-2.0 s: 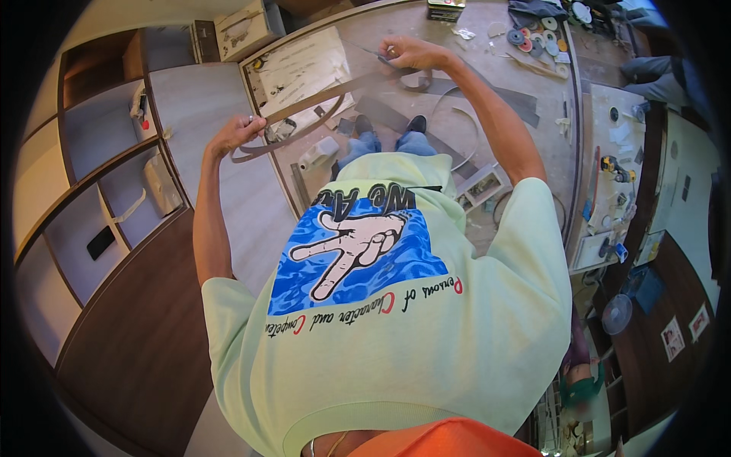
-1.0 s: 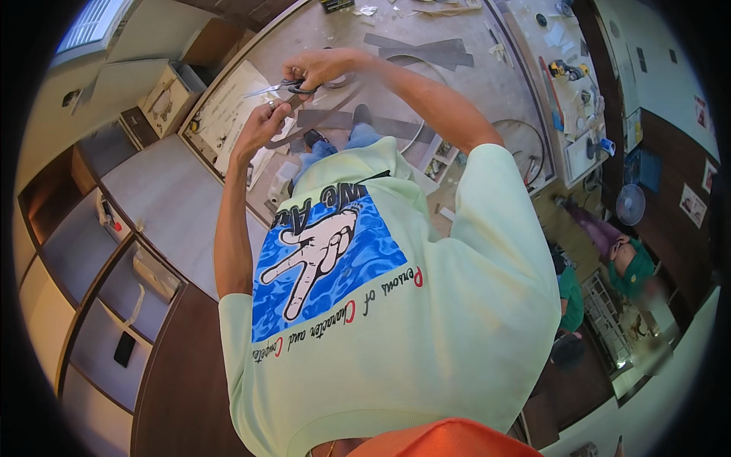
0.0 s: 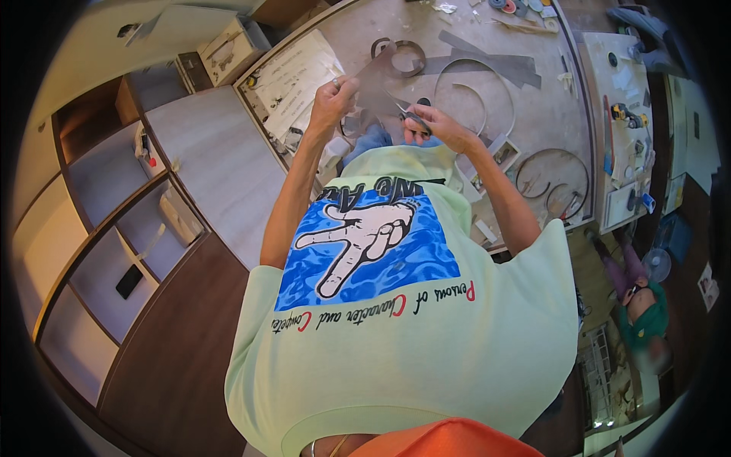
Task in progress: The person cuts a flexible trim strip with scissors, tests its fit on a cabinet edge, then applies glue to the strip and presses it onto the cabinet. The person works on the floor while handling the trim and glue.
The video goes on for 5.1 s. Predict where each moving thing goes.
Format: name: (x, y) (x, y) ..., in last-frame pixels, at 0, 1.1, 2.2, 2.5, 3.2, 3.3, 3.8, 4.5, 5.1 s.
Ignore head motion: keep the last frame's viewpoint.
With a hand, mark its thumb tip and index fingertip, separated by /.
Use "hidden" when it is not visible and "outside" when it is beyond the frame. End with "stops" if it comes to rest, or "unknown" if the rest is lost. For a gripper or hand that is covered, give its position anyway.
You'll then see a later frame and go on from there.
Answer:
scissors: (409, 113) (385, 101) (377, 112) (388, 106) (459, 123) (465, 130) (433, 116) (444, 115) (425, 111)
long brown trim strip: (375, 69) (371, 70) (363, 73) (357, 94) (355, 101) (348, 92) (340, 85) (336, 105) (325, 99)
shorter brown trim strip: hidden hidden hidden hidden (321, 142) (325, 136) (295, 125) (305, 147) (300, 142)
left hand: (357, 82)/(362, 93) (355, 81)/(363, 92) (348, 86)/(356, 97) (347, 93)/(354, 103) (263, 108)/(279, 112) (259, 106)/(275, 110) (245, 94)/(256, 95) (268, 118)/(278, 117) (259, 120)/(267, 115)
right hand: (406, 122)/(406, 126) (382, 110)/(388, 119) (377, 119)/(383, 120) (386, 112)/(390, 111) (452, 129)/(457, 136) (458, 133)/(463, 141) (428, 123)/(434, 134) (445, 119)/(449, 123) (377, 117)/(379, 120)

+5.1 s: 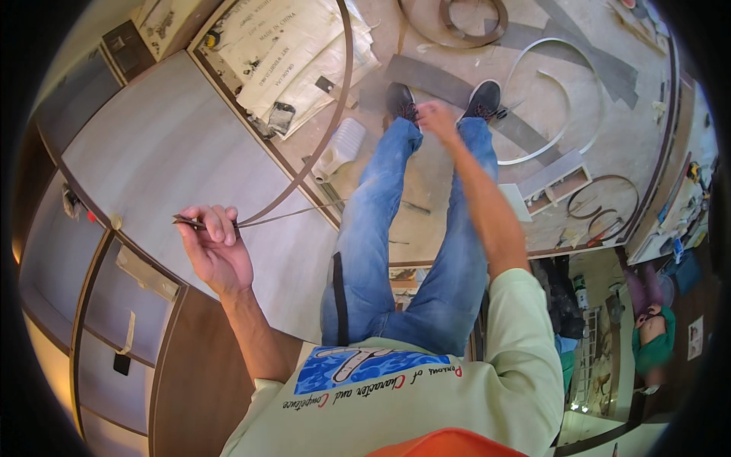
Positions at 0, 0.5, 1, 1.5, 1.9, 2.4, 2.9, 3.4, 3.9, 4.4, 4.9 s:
long brown trim strip: (331, 128) (322, 136) hidden (178, 353) (186, 367) (118, 356) hidden hidden hidden (81, 389) hidden
shorter brown trim strip: (286, 215) (267, 301) (363, 280) (341, 317) (341, 317) (341, 317) hidden hidden hidden hidden hidden
left hand: (182, 228)/(195, 215) (191, 333)/(196, 317) (323, 293)/(319, 286) (149, 352)/(129, 330) (161, 406)/(147, 391) (122, 423)/(114, 415) unknown
right hand: (419, 106)/(420, 108) (349, 57)/(349, 69) unknown

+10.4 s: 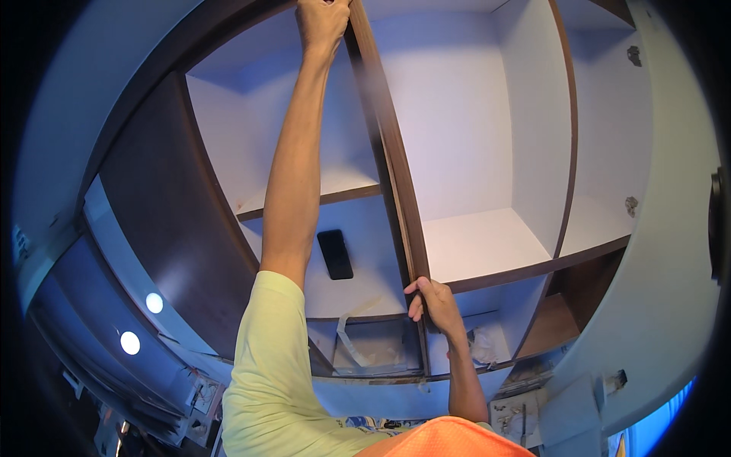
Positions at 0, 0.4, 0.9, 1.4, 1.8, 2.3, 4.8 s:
long brown trim strip: (396, 160) (393, 161) (394, 156) (393, 158) (394, 163) (393, 161) (426, 344)
right hand: (423, 278)/(408, 293) (421, 284)/(421, 287) (425, 272)/(427, 276) (424, 271)/(426, 275) (423, 270)/(425, 273) (423, 270)/(424, 274) (433, 373)/(437, 372)

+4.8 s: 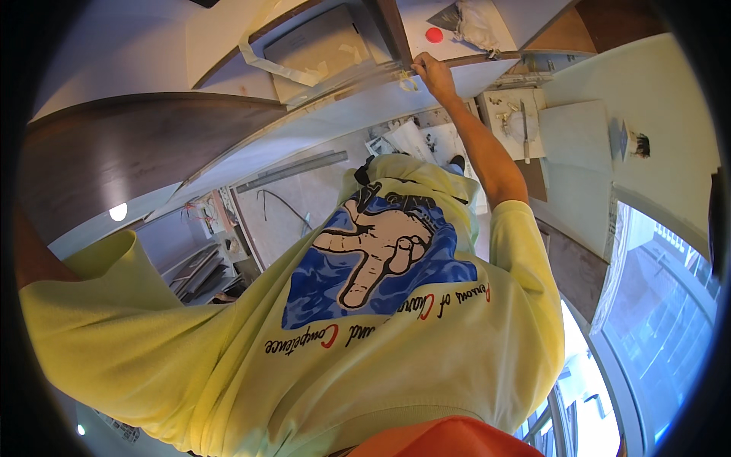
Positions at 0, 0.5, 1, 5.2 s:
long brown trim strip: (392, 29) hidden hidden outside
right hand: (414, 64)/(418, 62) (427, 71)/(422, 67) (409, 35)/(425, 5) (404, 65)/(412, 61)

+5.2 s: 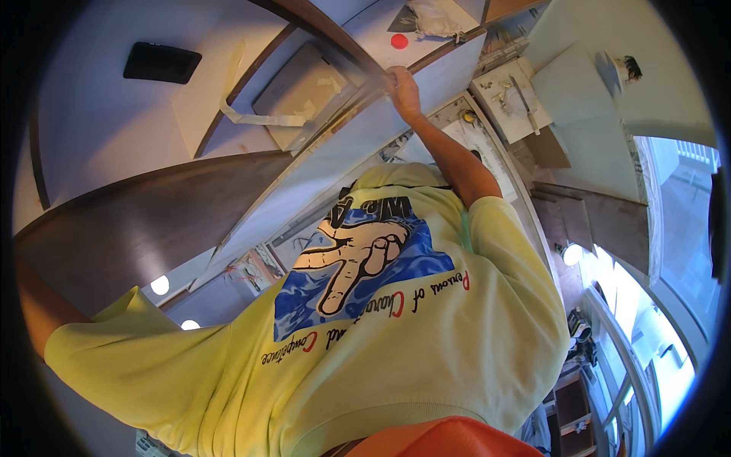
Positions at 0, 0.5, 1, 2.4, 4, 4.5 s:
long brown trim strip: (308, 17) outside outside hidden outside hidden

